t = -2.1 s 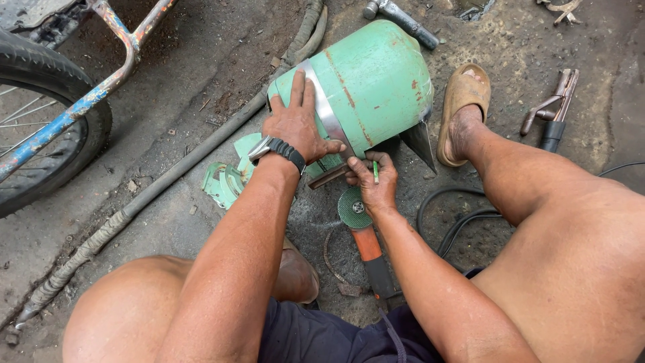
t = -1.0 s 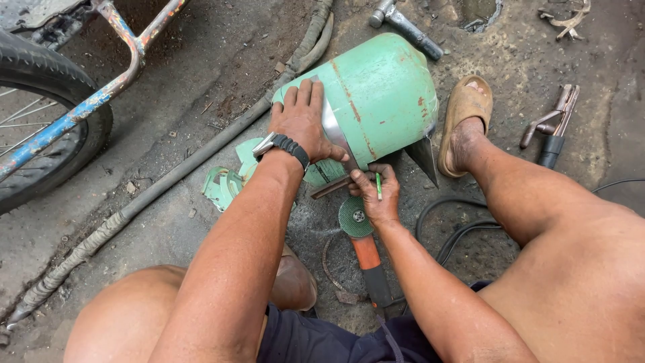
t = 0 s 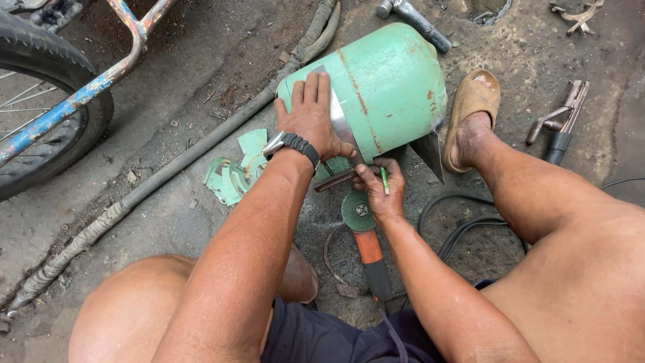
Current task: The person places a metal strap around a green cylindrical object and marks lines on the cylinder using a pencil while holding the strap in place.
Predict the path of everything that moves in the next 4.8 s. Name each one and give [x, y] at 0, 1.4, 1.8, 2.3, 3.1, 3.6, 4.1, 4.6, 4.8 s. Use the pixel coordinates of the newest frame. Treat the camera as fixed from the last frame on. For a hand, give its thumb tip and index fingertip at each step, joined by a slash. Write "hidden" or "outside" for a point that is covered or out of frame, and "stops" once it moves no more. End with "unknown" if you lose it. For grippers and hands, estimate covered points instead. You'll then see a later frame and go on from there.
green pencil: [385, 180] [343, 36] [334, 39] [352, 61] [340, 38] [380, 120] [388, 137] [355, 62] [337, 34]
right hand: [359, 165]/[373, 161] [327, 52]/[336, 66] [322, 59]/[336, 73] [332, 81]/[338, 81] [326, 57]/[334, 66] [357, 125]/[357, 122] [360, 139]/[360, 138] [337, 81]/[339, 83] [326, 54]/[334, 70]

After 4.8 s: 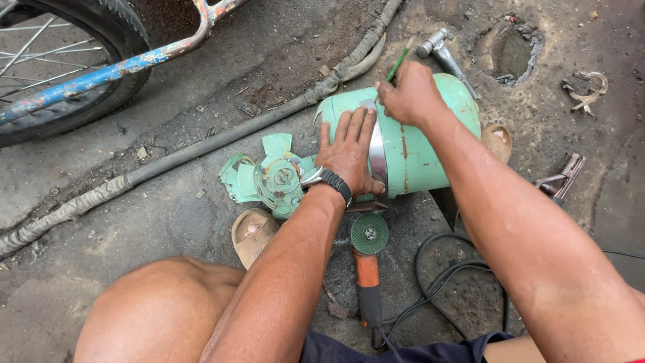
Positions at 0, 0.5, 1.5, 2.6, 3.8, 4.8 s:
green metal cylinder tank: [398, 138] [398, 138] [404, 131] [489, 146] [489, 146] [424, 121]
metal try square with flexible strap blade: [378, 161] [380, 160] [517, 142] outside outside outside
green pencil: [396, 67] [408, 134] [558, 209] outside outside outside
left hand: [382, 193]/[371, 111] [384, 188]/[372, 107] [389, 128]/[369, 76] unknown
right hand: [380, 83]/[384, 98] [392, 143]/[397, 145] [510, 169]/[506, 169] outside outside outside

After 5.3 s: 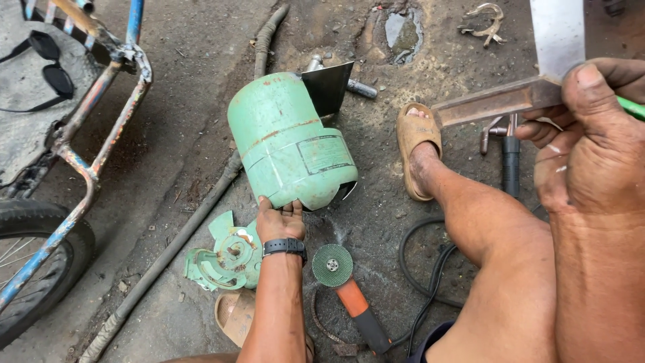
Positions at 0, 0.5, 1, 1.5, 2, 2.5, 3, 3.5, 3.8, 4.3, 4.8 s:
green metal cylinder tank: [290, 141] [309, 129] [332, 150] [325, 158] [330, 152] [330, 145] stops
metal try square with flexible strap blade: [557, 58] [561, 57] [458, 107] [337, 198] [314, 183] [311, 177] [315, 176] stops
green pencil: [630, 106] [636, 105] [543, 162] [402, 241] [368, 224] [382, 233] [349, 233] [352, 214] stops
left hand: [262, 199]/[269, 195] [267, 181]/[264, 177] [292, 198]/[285, 184] [264, 190]/[249, 182] [313, 190]/[291, 144] [318, 192]/[296, 142] [322, 193]/[294, 139] [322, 190]/[296, 134] stops
right hand: [585, 70]/[585, 72] [581, 65]/[581, 71] [479, 127]/[484, 131] [367, 223]/[370, 221] [337, 211]/[340, 212] [360, 212]/[350, 220] [342, 215]/[336, 222] [332, 211]/[330, 219] stops

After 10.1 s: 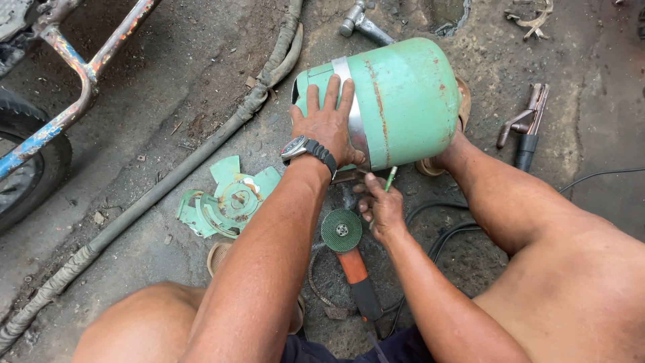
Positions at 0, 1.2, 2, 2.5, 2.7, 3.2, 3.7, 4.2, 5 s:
green pencil: [389, 180] [433, 172] [411, 86] [376, 33] [370, 31] [373, 58] [366, 25] [394, 86] [404, 156]
right hand: [371, 175]/[367, 184] [410, 162]/[401, 166] [384, 81]/[386, 77] [354, 47]/[360, 63] [348, 48]/[358, 65] [355, 75]/[366, 89] [354, 56]/[355, 67] [368, 98]/[369, 99] [376, 153]/[374, 152]

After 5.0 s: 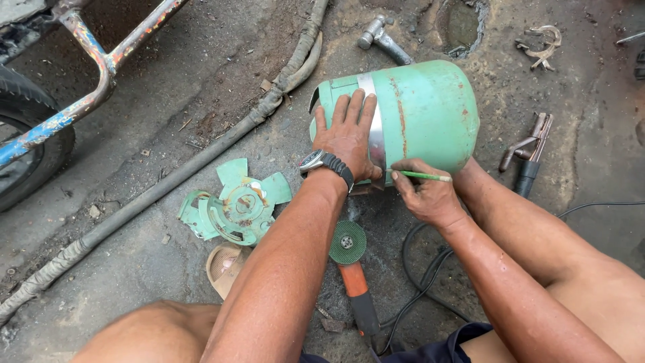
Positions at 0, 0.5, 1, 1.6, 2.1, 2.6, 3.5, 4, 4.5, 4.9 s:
metal try square with flexible strap blade: [377, 144] [377, 144] [376, 143] [376, 143] [377, 144] [372, 147] [526, 74] [494, 64] [477, 87] [500, 99]
green pencil: [421, 175] [420, 133] [423, 155] [404, 66] [415, 141] [391, 196] [564, 88] [535, 71] [539, 96] [543, 118]
right hand: [394, 170]/[392, 168] [391, 139]/[390, 137] [391, 155]/[390, 150] [381, 86]/[379, 85] [391, 145]/[390, 141] [385, 188]/[385, 179] [523, 85]/[530, 84] [499, 68]/[502, 73] [479, 88]/[481, 95] [506, 100]/[494, 107]

